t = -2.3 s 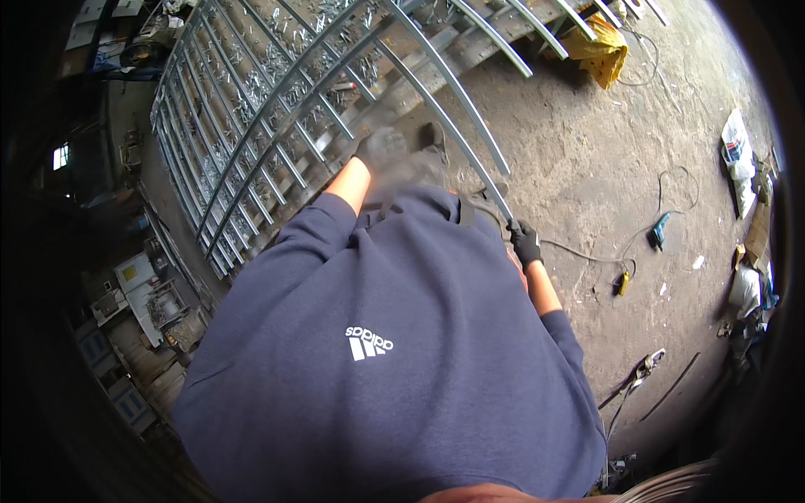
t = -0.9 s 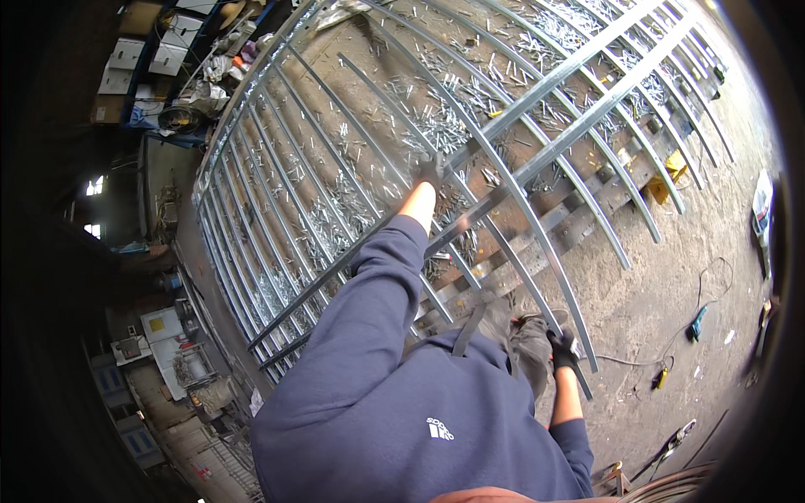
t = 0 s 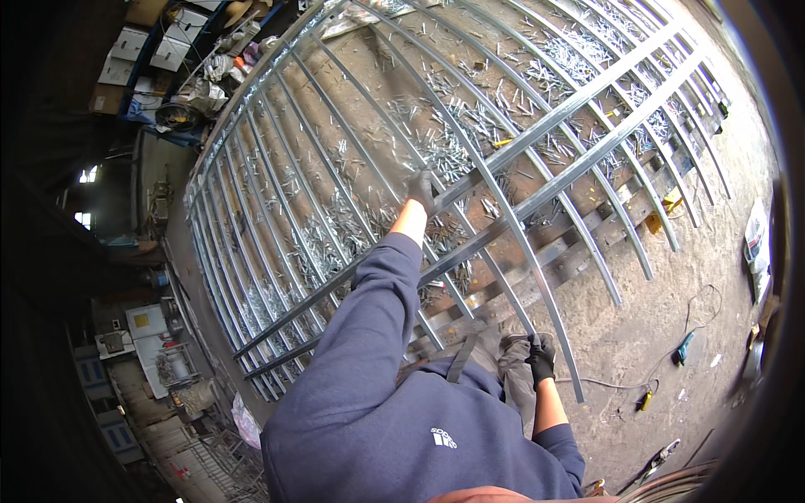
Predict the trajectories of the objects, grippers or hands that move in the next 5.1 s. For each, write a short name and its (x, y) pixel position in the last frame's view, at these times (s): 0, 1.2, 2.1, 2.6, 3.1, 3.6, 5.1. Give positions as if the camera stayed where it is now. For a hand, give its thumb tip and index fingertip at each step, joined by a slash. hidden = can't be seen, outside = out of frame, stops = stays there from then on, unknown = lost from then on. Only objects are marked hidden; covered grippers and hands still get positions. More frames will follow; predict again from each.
long galvanized steel bar: (421, 167) (411, 155) stops
long galvanized steel bar: (479, 163) (485, 171) (583, 306) (564, 298) (564, 301) (558, 292) (477, 171)
left hand: (427, 168)/(434, 168) (434, 213)/(428, 203) (579, 288)/(582, 289) (560, 280)/(565, 279) (548, 265)/(553, 267) (545, 259)/(552, 262) (483, 171)/(460, 158)
right hand: (534, 334)/(530, 341) (558, 341)/(558, 341) (620, 440)/(622, 441) (604, 422)/(601, 424) (616, 440)/(612, 449) (615, 441)/(611, 451) (579, 343)/(576, 344)

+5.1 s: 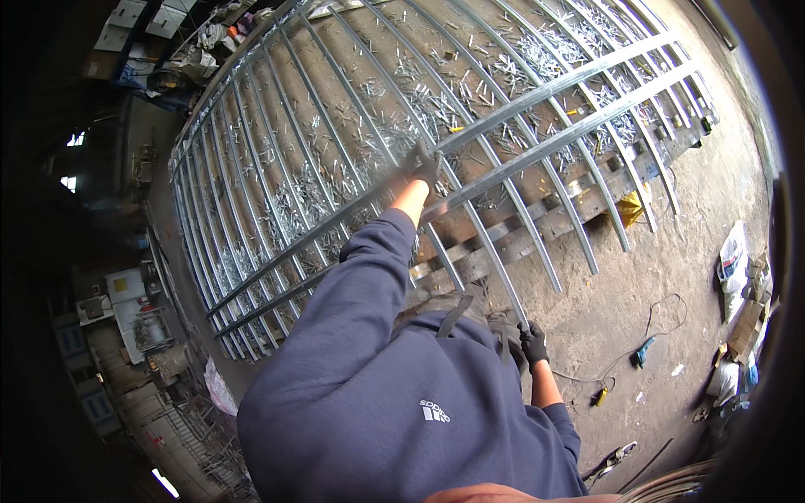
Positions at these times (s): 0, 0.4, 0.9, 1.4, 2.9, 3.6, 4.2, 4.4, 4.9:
long galvanized steel bar: (434, 153) (420, 130) (411, 115) (410, 115) hidden hidden hidden hidden hidden
left hand: (441, 154)/(421, 140) (443, 157)/(422, 140) (429, 130)/(430, 135) (428, 137)/(425, 136) (544, 306)/(538, 307) (584, 261)/(584, 260) unknown
right hand: (523, 326)/(519, 326) (509, 294)/(508, 295) (506, 294)/(506, 299) (492, 268)/(493, 270) (666, 316)/(660, 309) (685, 188)/(684, 165) (631, 131)/(616, 120) (626, 132)/(611, 119) (603, 151)/(593, 135)

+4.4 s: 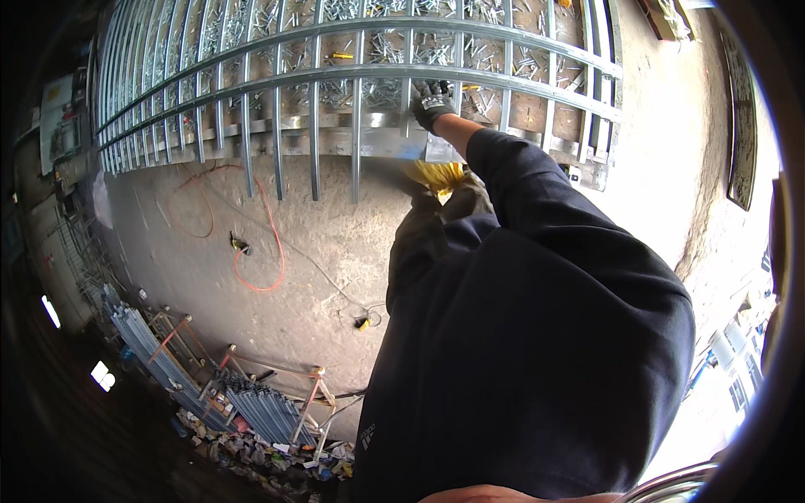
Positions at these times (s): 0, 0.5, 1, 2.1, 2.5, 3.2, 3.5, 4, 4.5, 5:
handful of silver screws: hidden (392, 100) (395, 93) (388, 82) (425, 63) (515, 59) (536, 88) (522, 156) (505, 148) (499, 141)
right hand: (417, 102)/(412, 82) (375, 105)/(379, 87) (379, 101)/(388, 81) (380, 85)/(383, 83) (424, 76)/(411, 63) (547, 71)/(545, 40) (544, 90)/(541, 87) (563, 129)/(559, 132) (586, 113)/(586, 115) (585, 106)/(584, 108)

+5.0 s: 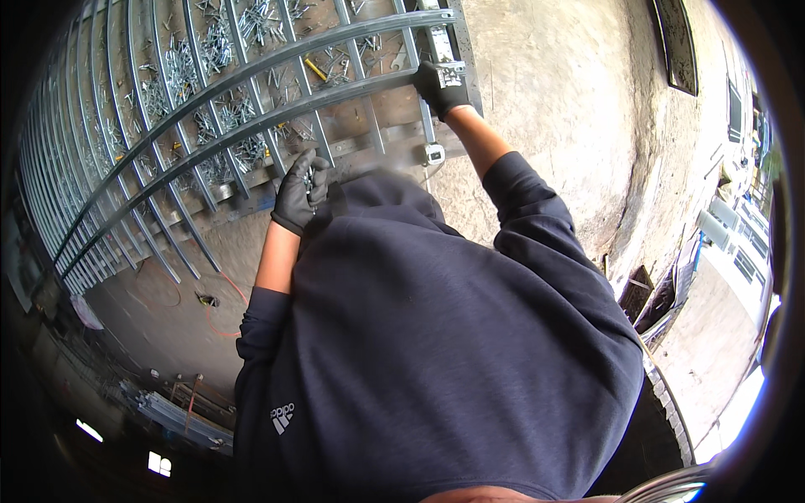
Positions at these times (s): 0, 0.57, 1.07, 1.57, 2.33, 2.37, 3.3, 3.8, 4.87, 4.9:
handful of silver screws: (311, 180) (317, 168) (331, 171) (355, 171) (318, 178) (318, 177) (312, 188) (320, 180) (289, 207) (288, 208)
left hand: (308, 152)/(322, 166) (305, 138)/(329, 153) (322, 140)/(339, 148) (358, 141)/(369, 154) (315, 149)/(329, 155) (313, 150)/(328, 155) (302, 158)/(322, 162) (304, 148)/(319, 146) (276, 185)/(286, 184) (274, 186)/(284, 185)
right hand: (420, 74)/(423, 75) (412, 75)/(419, 68) (331, 157)/(330, 154) (373, 104)/(371, 111) (348, 86)/(355, 77) (347, 89)/(354, 81) (361, 80)/(371, 65) (323, 179)/(321, 179) (317, 90)/(321, 86) (317, 91)/(322, 88)

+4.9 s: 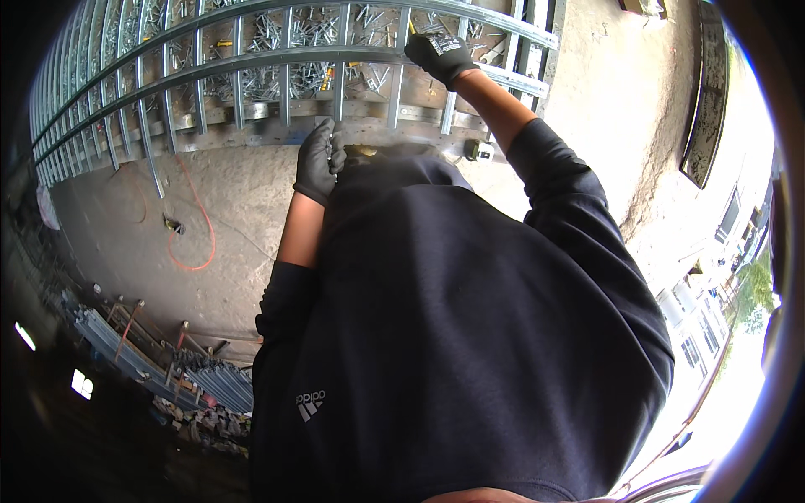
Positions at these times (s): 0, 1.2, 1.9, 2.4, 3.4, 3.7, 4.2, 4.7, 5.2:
handful of silver screws: (333, 151) (237, 128) (260, 144) (254, 157) (240, 153) (244, 145) (257, 157) (232, 190) (185, 189)
left hand: (327, 123)/(338, 126) (212, 99)/(256, 113) (247, 105)/(281, 114) (256, 130)/(270, 140) (214, 126)/(248, 132) (226, 114)/(250, 125) (253, 132)/(266, 135) (225, 169)/(233, 169) (176, 165)/(191, 167)
right hand: (412, 48)/(415, 47) (296, 78)/(297, 51) (270, 125)/(266, 116) (353, 56)/(352, 54) (323, 61)/(340, 41) (260, 130)/(246, 126) (271, 107)/(275, 112) (320, 48)/(326, 43) (287, 57)/(312, 47)

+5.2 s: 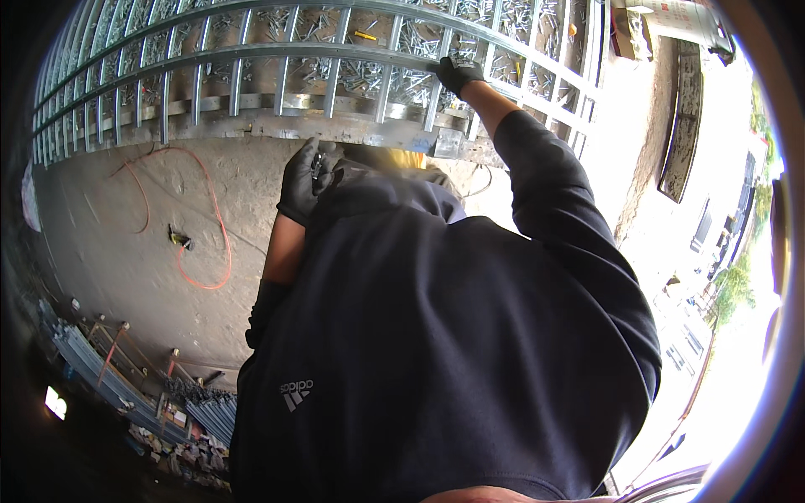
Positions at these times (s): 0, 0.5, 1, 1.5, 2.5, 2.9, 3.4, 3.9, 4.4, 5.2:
handful of silver screws: (317, 170) (345, 156) (334, 202) (205, 172) (209, 147) (216, 136) (218, 131) (225, 142) (188, 154) (177, 143)
left hand: (310, 140)/(329, 146) (339, 119)/(371, 130) (344, 177)/(350, 187) (206, 144)/(218, 149) (205, 117)/(218, 123) (214, 107)/(227, 114) (208, 93)/(240, 110) (233, 121)/(242, 130) (182, 128)/(199, 135) (169, 118)/(186, 127)
right hand: (430, 69)/(444, 68) (360, 153)/(355, 139) (365, 155)/(361, 153) (407, 69)/(406, 65) (385, 54)/(386, 53) (385, 57)/(390, 51) (259, 107)/(247, 93) (273, 119)/(268, 115) (354, 51)/(365, 52) (341, 53)/(345, 49)

